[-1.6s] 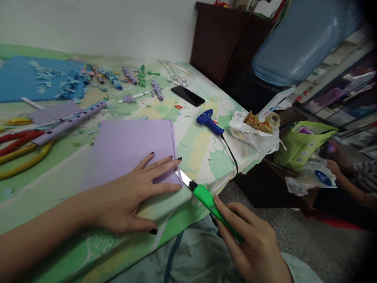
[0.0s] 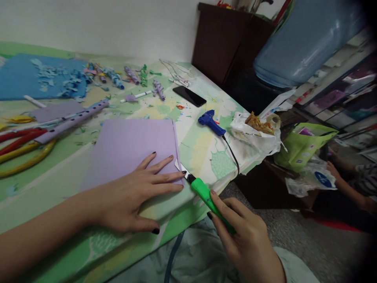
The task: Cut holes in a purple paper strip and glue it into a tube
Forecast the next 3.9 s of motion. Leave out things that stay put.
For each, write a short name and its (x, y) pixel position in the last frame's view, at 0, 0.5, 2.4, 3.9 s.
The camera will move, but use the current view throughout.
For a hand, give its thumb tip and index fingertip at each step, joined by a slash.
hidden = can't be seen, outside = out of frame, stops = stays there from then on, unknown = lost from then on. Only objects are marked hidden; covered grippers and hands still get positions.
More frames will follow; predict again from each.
green utility knife: (203, 191) (201, 188) hidden (169, 78)
narrow purple paper strip: (177, 151) (177, 151) hidden (97, 92)
thin white pen: (137, 96) (137, 96) hidden (52, 3)
left hand: (155, 227)/(186, 188) (158, 225)/(186, 188) (175, 146)/(180, 145) outside
right hand: (216, 214)/(207, 192) (213, 209)/(206, 186) (137, 87)/(138, 80) (75, 7)/outside

